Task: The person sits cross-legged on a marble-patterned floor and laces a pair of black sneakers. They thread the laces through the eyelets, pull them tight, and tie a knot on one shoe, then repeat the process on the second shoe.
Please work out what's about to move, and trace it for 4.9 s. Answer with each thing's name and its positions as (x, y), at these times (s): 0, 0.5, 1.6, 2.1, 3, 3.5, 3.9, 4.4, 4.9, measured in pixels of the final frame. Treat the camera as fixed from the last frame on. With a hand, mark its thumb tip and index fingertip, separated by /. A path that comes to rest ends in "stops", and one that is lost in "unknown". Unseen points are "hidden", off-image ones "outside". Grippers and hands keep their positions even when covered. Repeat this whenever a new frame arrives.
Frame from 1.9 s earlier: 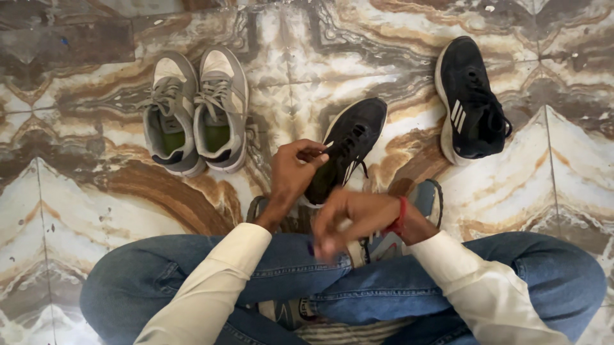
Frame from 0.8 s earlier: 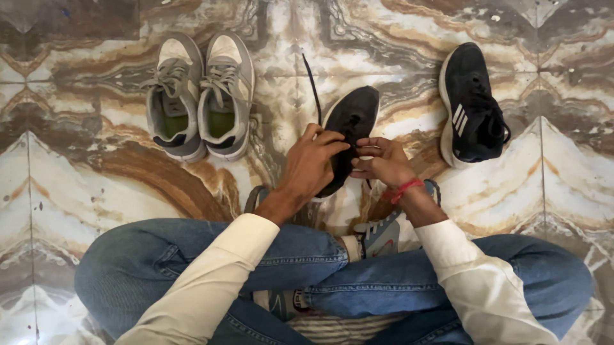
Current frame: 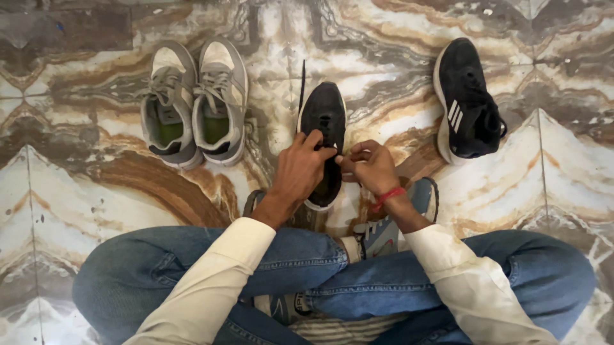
left hand: (320, 160)/(332, 151) (325, 155)/(326, 151) (332, 152)/(327, 144) (330, 148)/(327, 142) (335, 155)/(332, 155) (327, 142)/(327, 151) (330, 158)/(325, 160) (328, 153)/(319, 154) (334, 164)/(317, 148)
right hand: (339, 159)/(351, 150) (340, 154)/(358, 146) (341, 145)/(356, 141) (348, 139)/(361, 137) (346, 140)/(358, 137) (339, 150)/(341, 138) (340, 150)/(341, 133) (335, 151)/(336, 138) (335, 151)/(334, 148)

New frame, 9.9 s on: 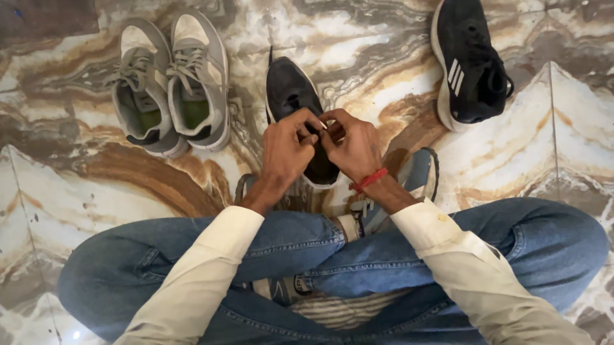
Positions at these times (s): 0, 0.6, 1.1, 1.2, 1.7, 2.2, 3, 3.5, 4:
black sneaker with white stripes: (301, 115) (307, 118) (314, 109) (318, 106) (325, 103) (325, 110) (317, 109) stops
black shoelace: (313, 125) (313, 112) (316, 93) (316, 93) (320, 99) (326, 98) (332, 110) (297, 95) (269, 144)
left hand: (314, 137)/(316, 125) (298, 107)/(297, 95) (304, 101)/(299, 73) (311, 120)/(298, 89) (311, 123)/(305, 110) (307, 128)/(304, 113) (308, 119)/(304, 103) (308, 131)/(306, 113) (310, 126)/(302, 111)
right hand: (323, 132)/(322, 121) (330, 122)/(333, 115) (333, 118)/(339, 114) (334, 119)/(341, 111) (325, 121)/(326, 109) (337, 98)/(340, 101) (339, 122)/(342, 102) (277, 224)/(260, 223) (219, 216)/(200, 195)

